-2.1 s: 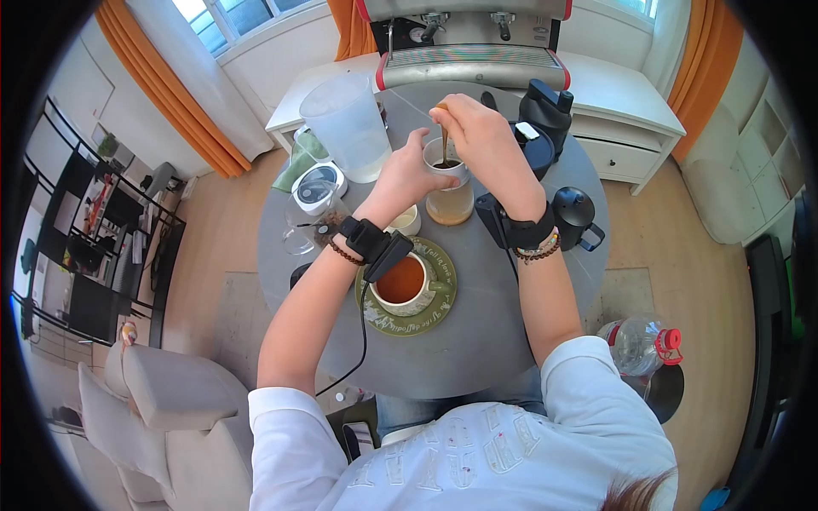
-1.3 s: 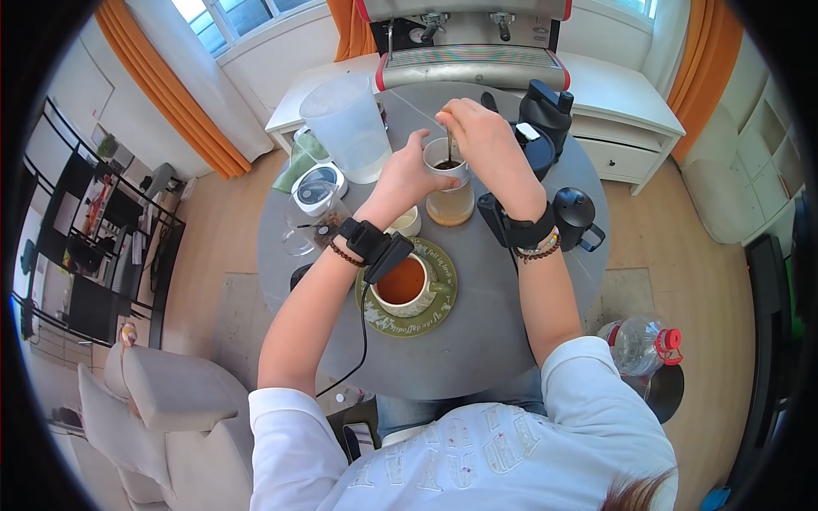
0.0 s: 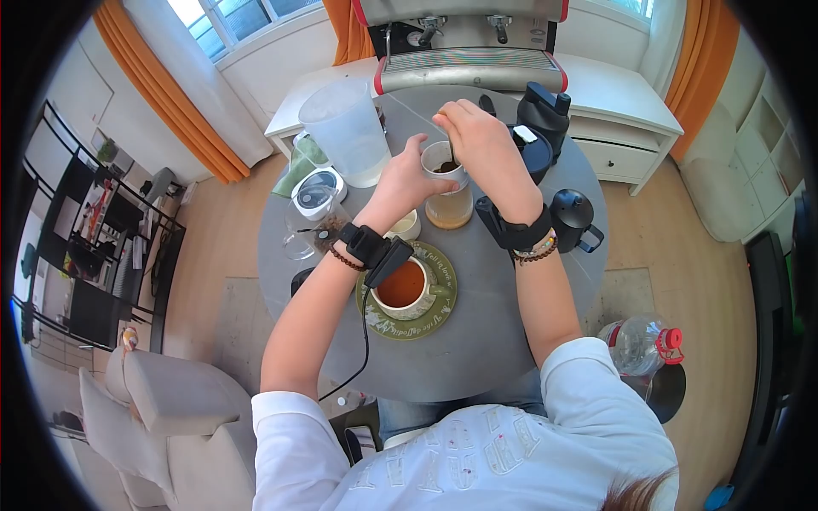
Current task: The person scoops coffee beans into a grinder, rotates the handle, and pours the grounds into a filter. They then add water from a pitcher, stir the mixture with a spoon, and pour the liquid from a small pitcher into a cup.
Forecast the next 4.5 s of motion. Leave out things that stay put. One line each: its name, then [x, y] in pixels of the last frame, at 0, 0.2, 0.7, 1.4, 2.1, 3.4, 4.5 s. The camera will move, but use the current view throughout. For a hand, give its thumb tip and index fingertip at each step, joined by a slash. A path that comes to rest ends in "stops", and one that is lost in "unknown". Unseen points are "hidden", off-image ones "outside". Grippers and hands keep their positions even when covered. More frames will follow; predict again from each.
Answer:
long gold spoon: [451, 151] [447, 150] [453, 150] [454, 148] [448, 131] [453, 150] [455, 147]

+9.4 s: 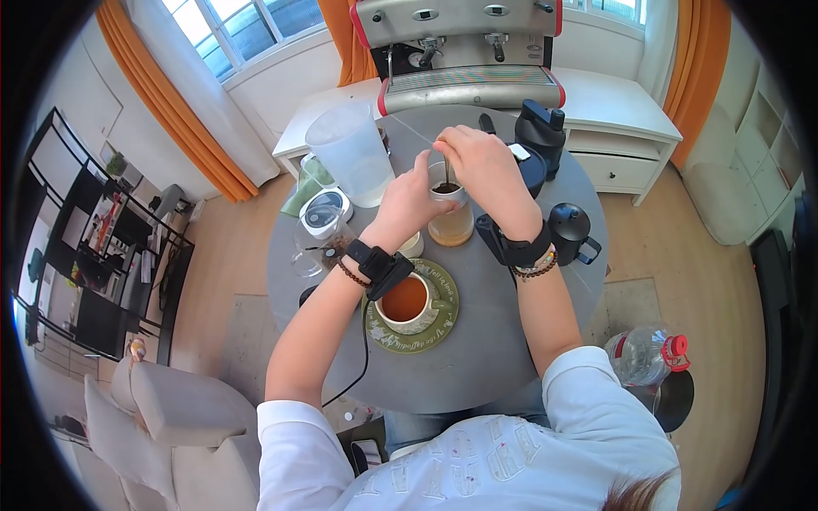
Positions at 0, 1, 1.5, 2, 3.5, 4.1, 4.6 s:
long gold spoon: [447, 170] [452, 170] [449, 170] [445, 172] [385, 226] [405, 262] [405, 262]
left hand: [458, 208]/[426, 156] [459, 208]/[426, 159] [455, 209]/[425, 155] [455, 210]/[424, 153] [325, 244]/[335, 252] [333, 264]/[342, 238] [341, 255]/[351, 243]
right hand: [442, 146]/[449, 147] [446, 145]/[452, 144] [446, 146]/[449, 147] [444, 148]/[448, 149] [379, 212]/[382, 206] [421, 179]/[423, 154] [428, 203]/[433, 146]

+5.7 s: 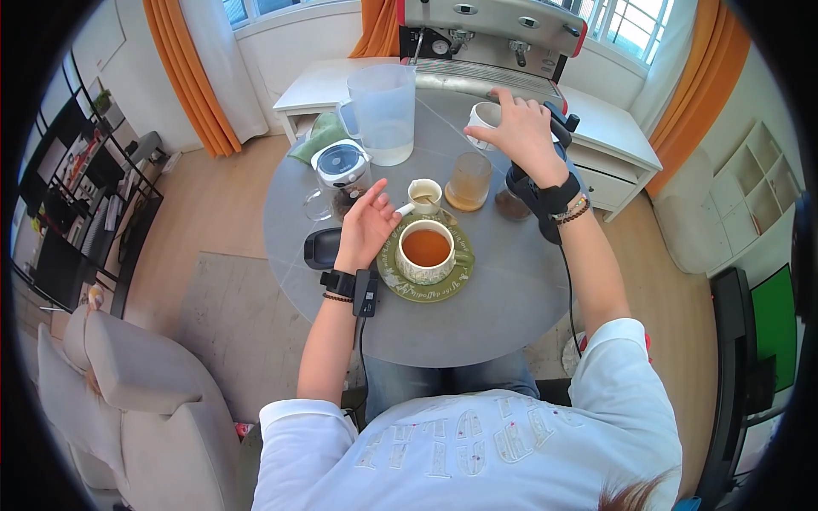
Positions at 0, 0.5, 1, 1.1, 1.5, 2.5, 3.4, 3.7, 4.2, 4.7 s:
long gold spoon: [437, 210] [437, 210] [450, 216] [441, 211] [413, 190] [399, 198] stops
white filter cup: [484, 125] [483, 120] [489, 115] [491, 116] [493, 119] [490, 126] [487, 137] [454, 189] [429, 238] [430, 226]
left hand: [370, 191]/[385, 181] [436, 200]/[439, 190] [463, 234]/[458, 218] [452, 226]/[446, 215] [401, 191]/[400, 182] [366, 220]/[360, 214] [345, 191]/[344, 214] [344, 199]/[344, 222] [334, 201]/[335, 221] [335, 201]/[337, 221]
right hand: [469, 133]/[499, 93] [467, 126]/[500, 87] [472, 120]/[506, 83] [475, 121]/[508, 84] [477, 123]/[510, 85] [476, 135]/[505, 95] [475, 144]/[501, 108] [444, 200]/[458, 150] [427, 264]/[413, 207] [425, 249]/[419, 191]

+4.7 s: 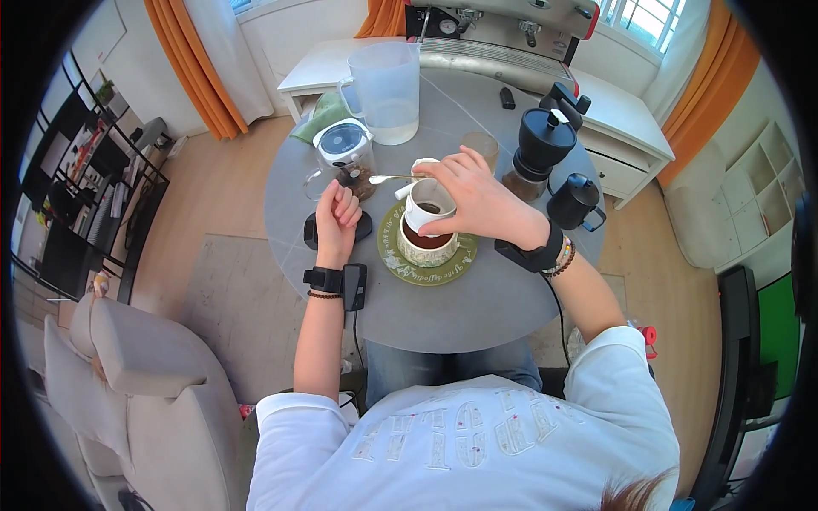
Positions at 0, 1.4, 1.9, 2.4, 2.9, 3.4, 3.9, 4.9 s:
long gold spoon: [396, 178] [402, 180] [394, 191] [402, 228] [402, 231] [404, 221] [406, 210] [403, 212]
white filter cup: [431, 207] [432, 148] [432, 147] [425, 158] stops
clear drinking glass: [479, 149] [479, 149] [479, 149] [479, 149] [479, 149] [479, 149] [478, 166] [433, 218]
left hand: [334, 181]/[336, 201] [387, 182]/[384, 178] [367, 189]/[367, 184] [373, 221]/[374, 215] [376, 211]/[377, 201] [379, 198]/[371, 181] [384, 194]/[378, 175] [379, 195]/[381, 185]
right hand: [425, 231]/[419, 170] [421, 160]/[435, 119] [420, 159]/[435, 119] [415, 173]/[425, 128] [448, 144]/[467, 123] [472, 180]/[513, 147] [459, 165]/[492, 142] [462, 208]/[433, 182]

